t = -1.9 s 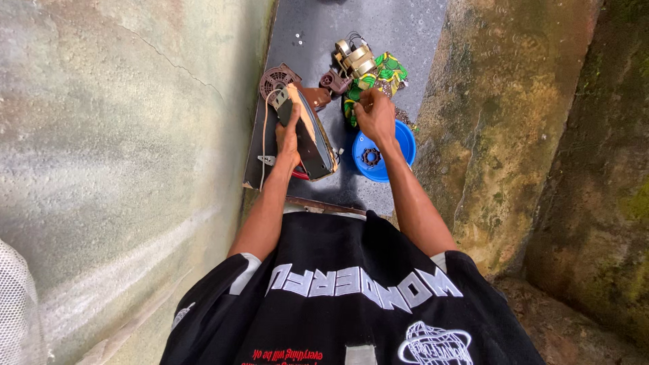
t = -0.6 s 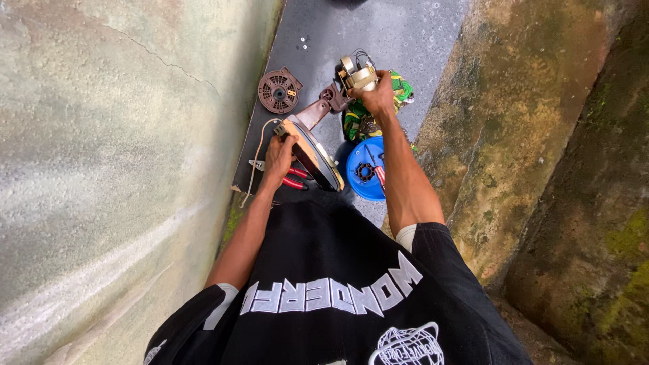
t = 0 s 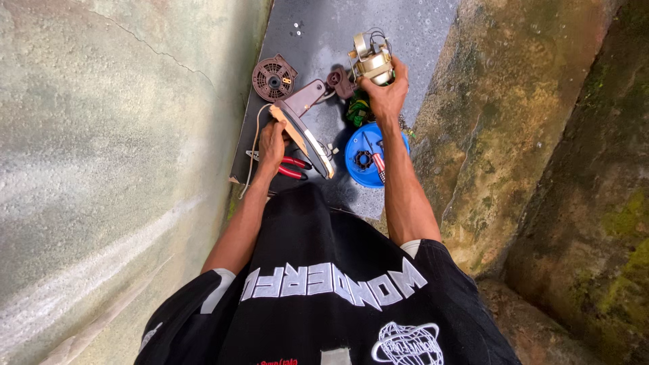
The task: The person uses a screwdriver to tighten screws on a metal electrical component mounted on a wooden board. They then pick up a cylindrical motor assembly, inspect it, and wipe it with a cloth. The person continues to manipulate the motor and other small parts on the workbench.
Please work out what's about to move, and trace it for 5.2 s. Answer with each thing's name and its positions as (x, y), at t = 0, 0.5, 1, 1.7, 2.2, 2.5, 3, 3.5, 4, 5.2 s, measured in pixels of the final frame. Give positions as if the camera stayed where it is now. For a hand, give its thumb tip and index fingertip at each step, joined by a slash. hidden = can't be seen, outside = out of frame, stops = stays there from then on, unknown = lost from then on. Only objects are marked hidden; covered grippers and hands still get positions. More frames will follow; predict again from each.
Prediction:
metal cylindrical fan motor: (373, 63) (355, 89) (339, 99) (317, 90) (307, 89) (307, 92) (316, 87) (324, 77) (327, 76) (331, 91)
brown fan base with neck: (302, 132) (313, 154) stops
green and yellow patterned cloth: (361, 109) (361, 109) (360, 109) (358, 108) (393, 102) (418, 86) (396, 87) (398, 53) (405, 96) (415, 34)
left hand: (281, 121)/(286, 123) (330, 112)/(310, 98) (350, 120)/(324, 79) (337, 106)/(304, 76) (326, 103)/(296, 76) (324, 107)/(296, 79) (333, 104)/(305, 77) (336, 97)/(310, 72) (340, 97)/(312, 70) (349, 112)/(319, 77)
right hand: (361, 80)/(387, 58) (344, 106)/(377, 77) (328, 114)/(359, 91) (357, 127)/(357, 108) (415, 107)/(429, 91) (445, 83)/(444, 72) (422, 87)/(446, 71) (373, 80)/(391, 48) (394, 109)/(411, 89) (333, 124)/(352, 72)

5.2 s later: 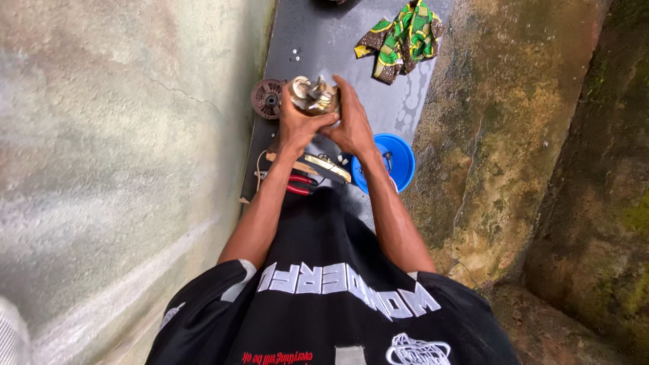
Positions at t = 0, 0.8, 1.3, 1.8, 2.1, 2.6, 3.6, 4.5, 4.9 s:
metal cylindrical fan motor: (315, 96) (344, 110) (342, 113) (325, 129) (312, 142) (300, 140) (291, 157) (290, 156) (303, 144)
brown fan base with neck: (311, 164) (311, 164) (303, 161) (304, 147) (300, 144) (287, 141) (278, 148) (273, 155) (279, 148)
left hand: (335, 116)/(304, 85) (287, 112)/(274, 97) (288, 147)/(277, 123) (289, 148)/(279, 119) (285, 151)/(275, 127) (278, 152)/(260, 138) (284, 160)/(274, 140) (283, 159)/(272, 150) (287, 154)/(280, 144)
right hand: (320, 128)/(335, 77) (333, 124)/(346, 99) (336, 133)/(343, 99) (324, 154)/(322, 116) (316, 161)/(304, 127) (303, 157)/(285, 127) (312, 159)/(278, 149) (309, 159)/(278, 150) (310, 154)/(290, 135)

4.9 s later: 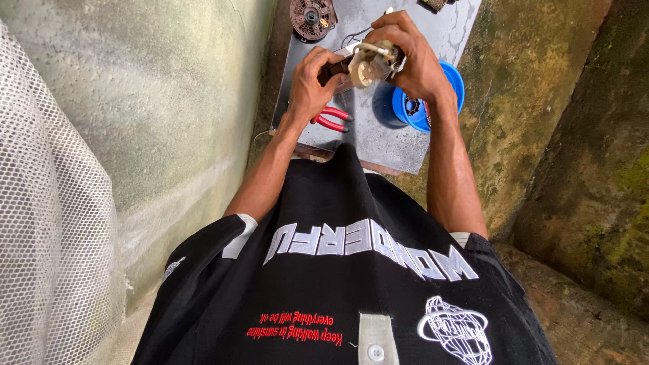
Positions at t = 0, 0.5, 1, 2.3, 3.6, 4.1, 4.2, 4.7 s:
metal cylindrical fan motor: (375, 61) (373, 61) (363, 66) (384, 34) (397, 36) (396, 38) (396, 38) (391, 39)
brown fan base with neck: (334, 73) (333, 72) (330, 72) (346, 69) stops
left hand: (346, 78)/(341, 64) (345, 79)/(344, 55) (345, 74)/(342, 56) (312, 49)/(318, 35) (334, 67)/(330, 58) (335, 72)/(332, 71) (335, 71)/(331, 69) (338, 77)/(338, 64)
right hand: (377, 76)/(366, 45) (379, 77)/(364, 41) (381, 75)/(355, 49) (392, 63)/(384, 7) (393, 67)/(399, 16) stops

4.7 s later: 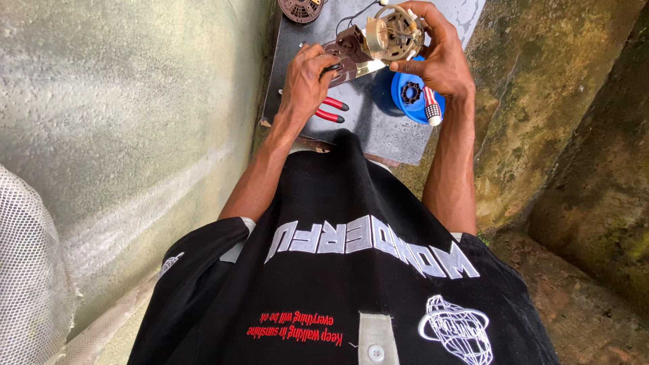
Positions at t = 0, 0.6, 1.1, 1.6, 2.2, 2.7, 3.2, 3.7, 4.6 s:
metal cylindrical fan motor: (392, 34) (393, 34) (392, 37) (390, 40) (394, 41) (394, 43) (393, 47) stops
left hand: (336, 73)/(336, 59) (333, 76)/(329, 61) (334, 82)/(326, 65) (335, 79)/(333, 65) (336, 63)/(338, 57) (342, 63)/(341, 58) (341, 62)/(339, 56) (342, 60)/(338, 41) (349, 65)/(343, 48)

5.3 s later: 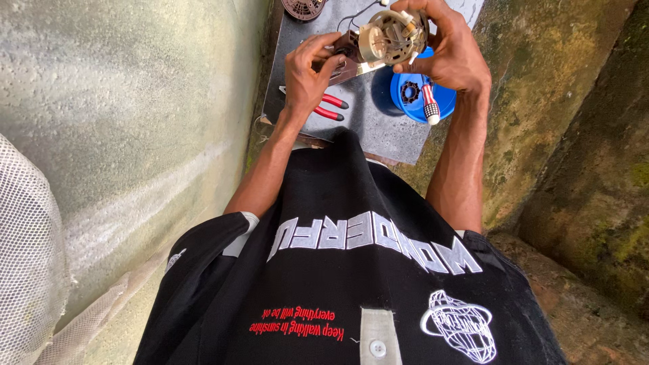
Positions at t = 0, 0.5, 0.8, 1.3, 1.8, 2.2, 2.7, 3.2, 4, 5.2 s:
metal cylindrical fan motor: (392, 38) (393, 39) (385, 37) (376, 44) (376, 44) (374, 47) (372, 52) (373, 55) (374, 57) (368, 56)
brown fan base with neck: (345, 63) (345, 63) (333, 62) (330, 64) (332, 61) (331, 60) (330, 59) (333, 61) stops
left hand: (341, 57)/(338, 38) (346, 62)/(339, 31) (338, 72)/(329, 36) (338, 66)/(334, 46) (338, 65)/(332, 43) (342, 64)/(333, 45) stops
right hand: (395, 69)/(395, 12) (397, 70)/(398, 13) (390, 69)/(384, 13) (386, 71)/(370, 22) (386, 71)/(368, 23) (387, 72)/(365, 28) (392, 68)/(362, 37) (395, 66)/(361, 39) (394, 63)/(361, 42) (407, 60)/(356, 37)

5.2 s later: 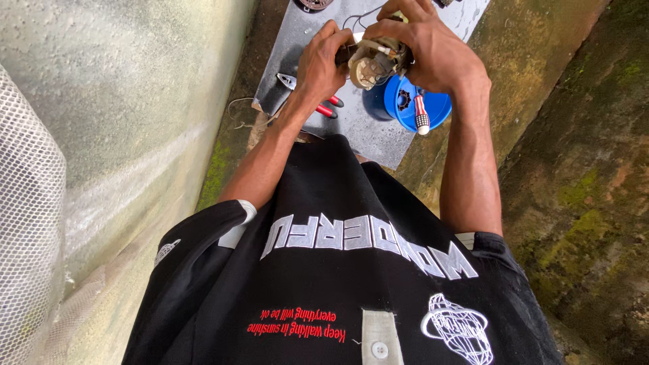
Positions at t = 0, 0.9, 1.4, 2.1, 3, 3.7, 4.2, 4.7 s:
metal cylindrical fan motor: (379, 59) (387, 56) (387, 57) (373, 67) (381, 48) (373, 36) (363, 40) (389, 37)
brown fan base with neck: (345, 55) (347, 54) (346, 56) (344, 59) (341, 53) (341, 61) (337, 72) (345, 61)
left hand: (351, 63)/(350, 46) (356, 65)/(354, 43) (356, 64)/(348, 53) (356, 65)/(348, 51) (348, 59)/(342, 48) (349, 50)/(350, 34) (355, 52)/(356, 28) (345, 71)/(332, 42)
right hand: (415, 69)/(372, 38) (420, 68)/(375, 36) (410, 81)/(374, 33) (388, 87)/(362, 43) (363, 66)/(409, 12) (343, 54)/(407, 13) (339, 59)/(388, 19) (360, 54)/(418, 18)

